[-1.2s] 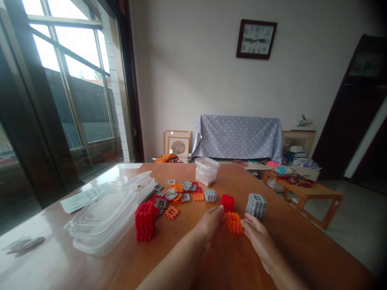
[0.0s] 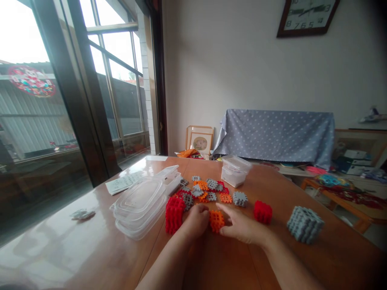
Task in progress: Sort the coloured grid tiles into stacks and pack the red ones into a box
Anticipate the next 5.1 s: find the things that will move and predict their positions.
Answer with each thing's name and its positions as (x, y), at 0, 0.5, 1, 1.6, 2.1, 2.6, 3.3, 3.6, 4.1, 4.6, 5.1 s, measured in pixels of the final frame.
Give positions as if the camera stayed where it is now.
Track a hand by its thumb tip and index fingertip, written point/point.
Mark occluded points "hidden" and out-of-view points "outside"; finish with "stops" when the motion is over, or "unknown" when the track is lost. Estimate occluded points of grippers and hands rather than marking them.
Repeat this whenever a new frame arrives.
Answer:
left hand: (211, 214)/(213, 215) (212, 217)/(215, 216) (212, 222)/(213, 214) (207, 222)/(210, 217) (208, 224)/(212, 216) (216, 236)/(217, 212) (218, 233)/(218, 215) (218, 234)/(219, 214) (217, 232)/(218, 217) (218, 236)/(218, 215) (219, 237)/(218, 219)
right hand: (223, 228)/(216, 203) (224, 232)/(219, 206) (227, 233)/(218, 207) (233, 220)/(227, 211) (230, 222)/(228, 216) (230, 224)/(228, 220) (233, 225)/(230, 225) (234, 224)/(229, 224) (233, 232)/(231, 231) (231, 210)/(225, 201) (226, 207)/(221, 202)

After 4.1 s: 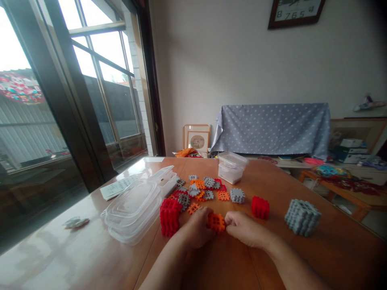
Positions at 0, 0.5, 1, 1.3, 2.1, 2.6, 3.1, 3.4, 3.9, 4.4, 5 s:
orange grid tile: (223, 196) (223, 196) (223, 196) (223, 203) (223, 197) (219, 200) (215, 209) (212, 205) (215, 214) (215, 219) (215, 219)
left hand: (213, 233)/(215, 216) (215, 237)/(215, 215) (215, 238)/(214, 219) (215, 237)/(215, 219) (226, 236)/(214, 209) (212, 203)/(210, 204) (212, 201)/(210, 200) (209, 203)/(206, 203) (210, 201)/(208, 205) (207, 198)/(209, 207) (205, 200)/(206, 206)
right hand: (231, 231)/(228, 230) (228, 209)/(222, 200) (223, 205)/(219, 201) (223, 210)/(222, 206) (228, 194)/(228, 198) (226, 194)/(230, 201) (219, 205)/(217, 201) (219, 210)/(216, 197) (221, 223)/(216, 208) (220, 232)/(217, 212) (219, 211)/(217, 201)

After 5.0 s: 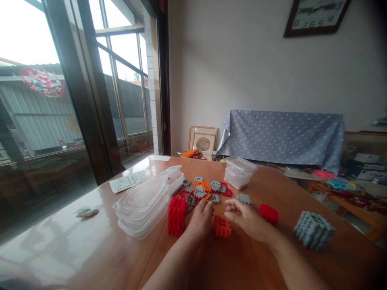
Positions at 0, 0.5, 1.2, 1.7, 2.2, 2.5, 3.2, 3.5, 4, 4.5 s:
grey grid tile: (215, 198) (215, 198) (215, 198) (218, 202) (218, 202) (223, 197) (227, 205) (235, 204) (324, 216) (319, 217)
left hand: (213, 202)/(214, 209) (210, 207)/(210, 205) (212, 206)/(211, 206) (212, 205)/(211, 206) (214, 205)/(211, 205) (215, 203)/(211, 205) (222, 205)/(218, 209) (222, 203)/(219, 205) (227, 204)/(221, 207) (226, 204)/(221, 207)
right hand: (227, 215)/(225, 205) (223, 203)/(220, 199) (217, 205)/(212, 195) (223, 200)/(220, 203) (216, 205)/(217, 202) (224, 192)/(223, 200) (229, 217)/(234, 199) (239, 214)/(243, 201) (321, 220)/(339, 221) (317, 221)/(335, 222)

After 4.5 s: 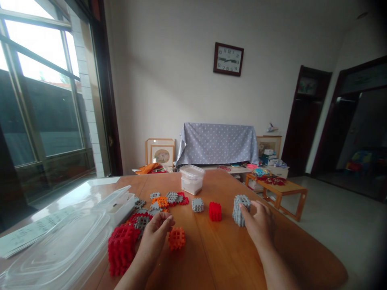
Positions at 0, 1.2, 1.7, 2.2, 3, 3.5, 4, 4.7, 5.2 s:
grey grid tile: hidden (136, 206) (136, 206) (136, 206) (136, 206) (136, 206) (138, 205) (155, 204) (155, 204)
left hand: (175, 216)/(172, 221) (165, 228)/(161, 219) (168, 227)/(168, 218) unknown
right hand: (242, 205)/(252, 202) (177, 215)/(174, 214) (154, 219)/(144, 214) (141, 230)/(127, 235) (138, 212)/(130, 207) (150, 212)/(151, 213) (141, 211)/(139, 208) (158, 197)/(160, 196) (160, 200)/(168, 205)

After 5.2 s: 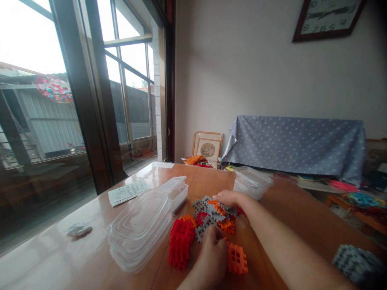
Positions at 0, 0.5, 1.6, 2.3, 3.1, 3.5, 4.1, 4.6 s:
orange grid tile: (227, 226) (227, 226) (227, 232) (247, 234) (243, 250) (240, 255) (238, 254) (237, 251)
right hand: (213, 198)/(219, 205) (225, 198)/(226, 195) (233, 229)/(230, 227) (252, 234)/(251, 236) (246, 264)/(245, 242) (246, 277)/(242, 247) (249, 280)/(238, 245) (253, 276)/(248, 250)

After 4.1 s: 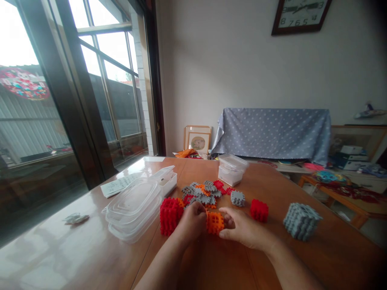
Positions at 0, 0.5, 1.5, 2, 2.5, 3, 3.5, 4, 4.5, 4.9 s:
orange grid tile: hidden (208, 209) (208, 209) (208, 209) (208, 209) (208, 209) (208, 205) (221, 198) (213, 205) (215, 210)
left hand: (204, 218)/(206, 215) (202, 220)/(205, 217) (204, 219)/(205, 220) (203, 216)/(203, 217) (201, 209)/(203, 213) (201, 209)/(203, 212) (202, 209)/(205, 211) (206, 200)/(206, 203) (210, 204)/(206, 206) (206, 199)/(204, 206)
right hand: (222, 235)/(216, 214) (226, 233)/(225, 217) (224, 222)/(223, 210) (227, 204)/(223, 213) (226, 197)/(221, 206) (222, 194)/(209, 202) (220, 195)/(209, 203) (238, 188)/(227, 193) (216, 209)/(218, 194) (218, 219)/(215, 199)

